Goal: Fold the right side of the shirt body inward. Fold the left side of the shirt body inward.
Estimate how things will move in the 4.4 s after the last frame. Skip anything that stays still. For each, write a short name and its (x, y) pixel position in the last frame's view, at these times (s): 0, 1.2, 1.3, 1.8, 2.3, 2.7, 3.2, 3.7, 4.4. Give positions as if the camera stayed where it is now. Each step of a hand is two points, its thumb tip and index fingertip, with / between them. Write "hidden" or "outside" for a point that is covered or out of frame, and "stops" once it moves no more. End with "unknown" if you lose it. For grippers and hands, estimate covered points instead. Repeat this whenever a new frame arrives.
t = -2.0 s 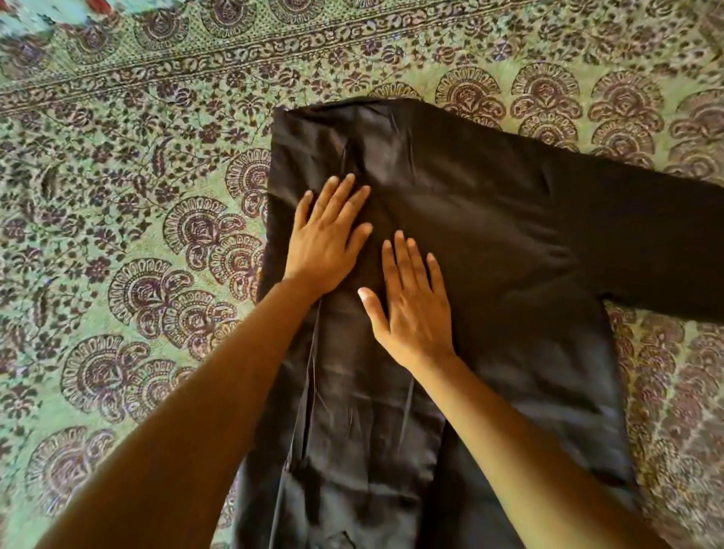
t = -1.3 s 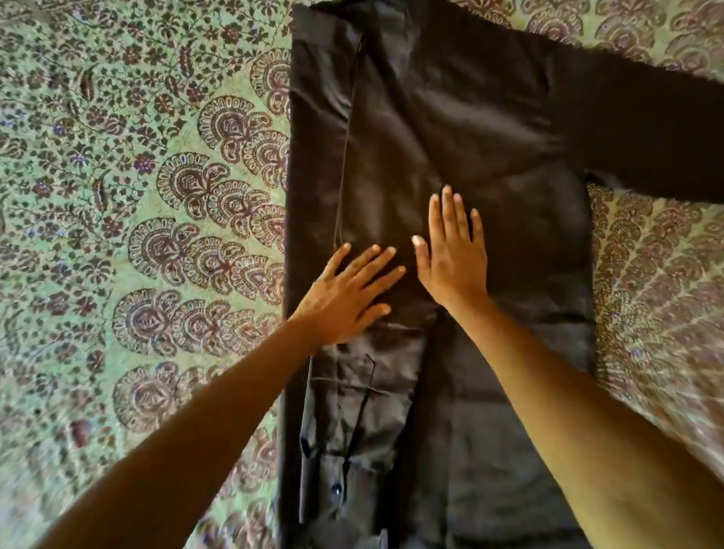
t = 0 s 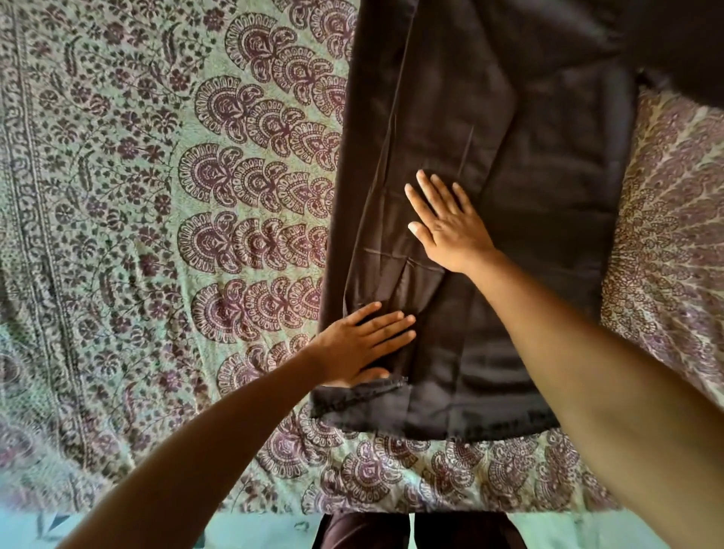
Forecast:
dark brown long-sleeved shirt: (481, 164) (481, 164) (481, 164) (481, 164) (488, 163) (476, 162) (442, 145) (424, 154) (433, 166)
left hand: (389, 368)/(409, 328) (675, 179)/(662, 150) (664, 209)/(648, 198) (601, 346)/(552, 320) (552, 332)/(542, 323) (504, 321)/(483, 320) (385, 347)/(370, 342) (377, 355)/(356, 346) (407, 366)/(394, 370)
right hand: (412, 221)/(411, 183) outside outside (601, 203)/(607, 192) (584, 253)/(594, 256) (574, 171)/(580, 155) (431, 164)/(446, 128) (421, 172)/(424, 150) (460, 267)/(459, 245)

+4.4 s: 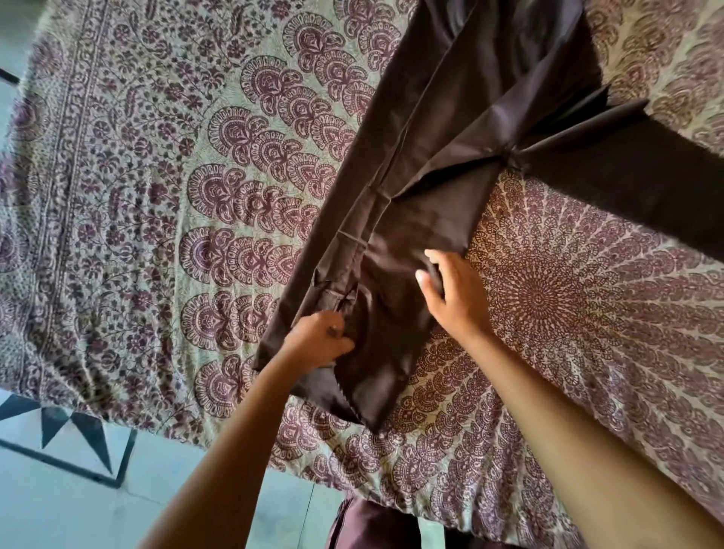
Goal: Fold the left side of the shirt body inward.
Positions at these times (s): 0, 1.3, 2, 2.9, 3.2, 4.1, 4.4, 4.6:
dark brown long-sleeved shirt: (424, 181) (470, 195) (444, 197) (436, 197) (435, 196) (436, 181) (454, 170) (462, 169)
left hand: (349, 344)/(335, 341) (463, 420)/(456, 411) (375, 385)/(359, 384) (365, 385)/(338, 374) (363, 365)/(337, 352) (441, 213)/(433, 199) (450, 177)/(471, 161) (480, 182)/(494, 167)
right hand: (419, 270)/(426, 254) (612, 218)/(618, 218) (483, 216)/(475, 194) (443, 257)/(461, 220) (425, 359)/(447, 318) (529, 227)/(524, 223) (588, 152)/(566, 152) (623, 156)/(630, 155)

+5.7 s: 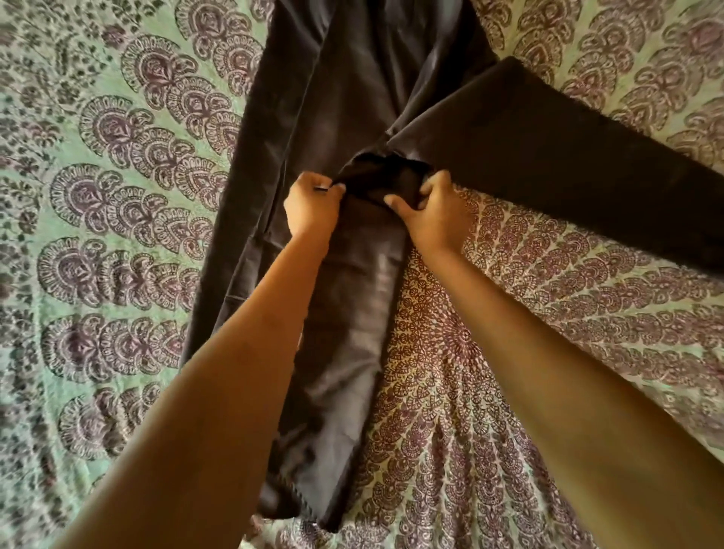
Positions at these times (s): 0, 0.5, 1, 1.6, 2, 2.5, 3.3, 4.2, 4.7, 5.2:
dark brown long-sleeved shirt: (345, 215) (358, 222) (354, 224) (335, 234) (324, 243) (324, 271) (327, 239) (393, 190) (343, 214) (300, 177)
left hand: (340, 183)/(330, 182) (373, 192)/(364, 199) (380, 219)/(365, 210) (337, 297)/(328, 290) (323, 398)/(313, 395) (303, 447)/(288, 436) (357, 321)/(374, 284) (565, 141)/(565, 142) outside outside
right hand: (386, 198)/(421, 191) (438, 188)/(440, 202) (400, 260)/(416, 267) (393, 336)/(396, 349) (373, 395)/(375, 415) (347, 478)/(366, 505) (380, 393)/(381, 350) (706, 206)/(693, 216) (329, 76)/(325, 35) (354, 88)/(401, 67)

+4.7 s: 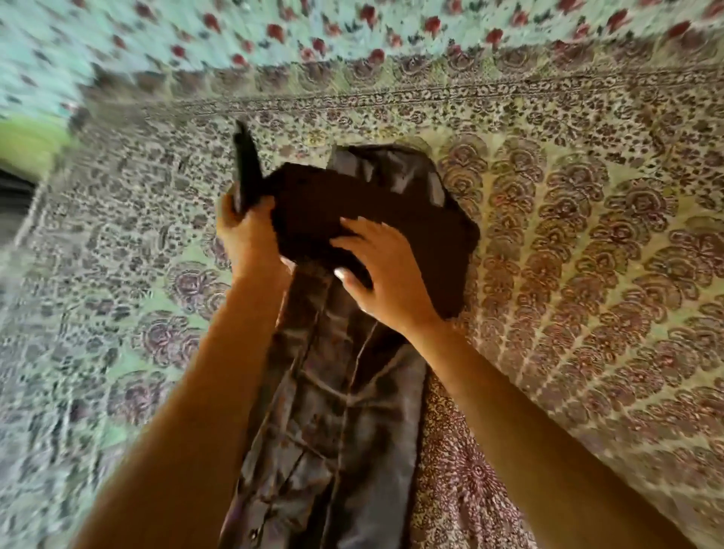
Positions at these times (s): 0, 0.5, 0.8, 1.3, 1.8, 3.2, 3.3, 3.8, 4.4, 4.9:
dark brown long-sleeved shirt: (351, 362) (323, 336) (323, 336) (330, 329) (356, 321) (356, 331) stops
left hand: (265, 190)/(257, 194) (105, 210)/(94, 206) (193, 258)/(183, 252) (179, 301)/(144, 288) (352, 204)/(357, 196) (384, 220)/(387, 193) (383, 204)/(385, 181) (405, 244)/(418, 224) (386, 386)/(403, 360) outside
right hand: (339, 267)/(337, 242) (362, 256)/(396, 238) (363, 236)/(353, 196) (285, 235)/(262, 209) (421, 224)/(429, 222) (388, 278)/(412, 254) (389, 279)/(415, 256) (352, 371)/(360, 334) (393, 355)/(396, 330) (370, 392)/(378, 356)

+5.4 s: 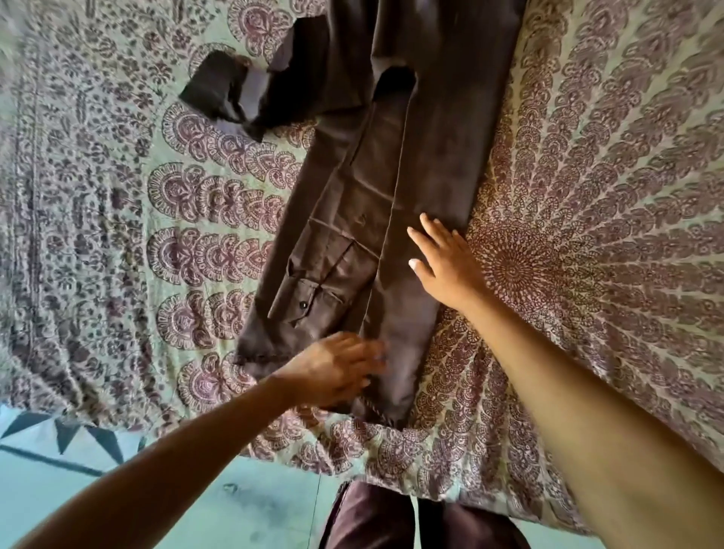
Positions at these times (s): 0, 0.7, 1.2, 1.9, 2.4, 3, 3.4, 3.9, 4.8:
dark brown long-sleeved shirt: (402, 141) (424, 174) (407, 160) (387, 175) (389, 174) (385, 173) (389, 171) (388, 173) (392, 167)
left hand: (370, 381)/(386, 364) (221, 110)/(215, 135) outside (317, 279)/(338, 281) (297, 314)/(312, 316) (336, 340)/(317, 344) (348, 360)/(338, 347) (341, 347)/(339, 337) (377, 123)/(382, 125)
right hand: (412, 262)/(412, 229) (324, 119)/(334, 87) (337, 79)/(342, 64) (452, 173)/(462, 147) (374, 309)/(382, 313) (365, 355)/(366, 358) (383, 368)/(392, 380) (416, 332)/(420, 343) (460, 145)/(456, 144)

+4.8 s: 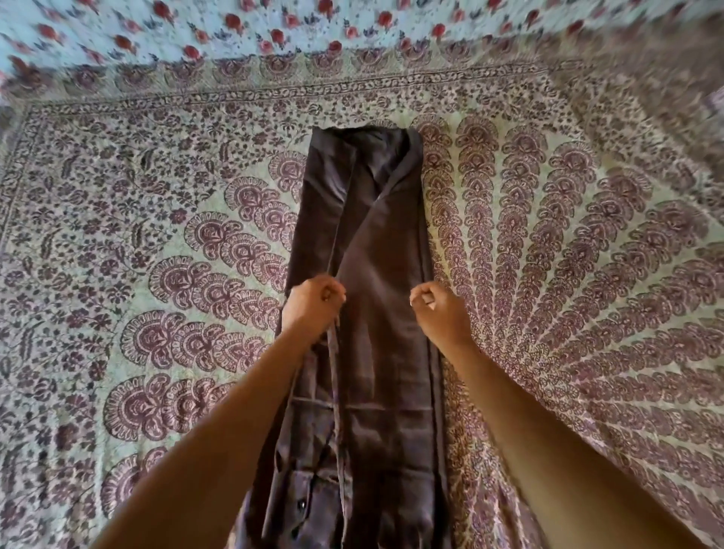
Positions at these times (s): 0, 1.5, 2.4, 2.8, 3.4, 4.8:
dark brown long-sleeved shirt: (362, 328) (363, 291) (359, 311) stops
left hand: (340, 296)/(345, 297) (378, 191)/(382, 187) (385, 398)/(411, 375) (381, 495)/(411, 467) outside/(377, 510) (281, 548)/(291, 530)
right hand: (414, 298)/(410, 297) (390, 215)/(411, 196) (384, 229)/(375, 210) (385, 282)/(375, 257) (402, 427)/(393, 390) outside

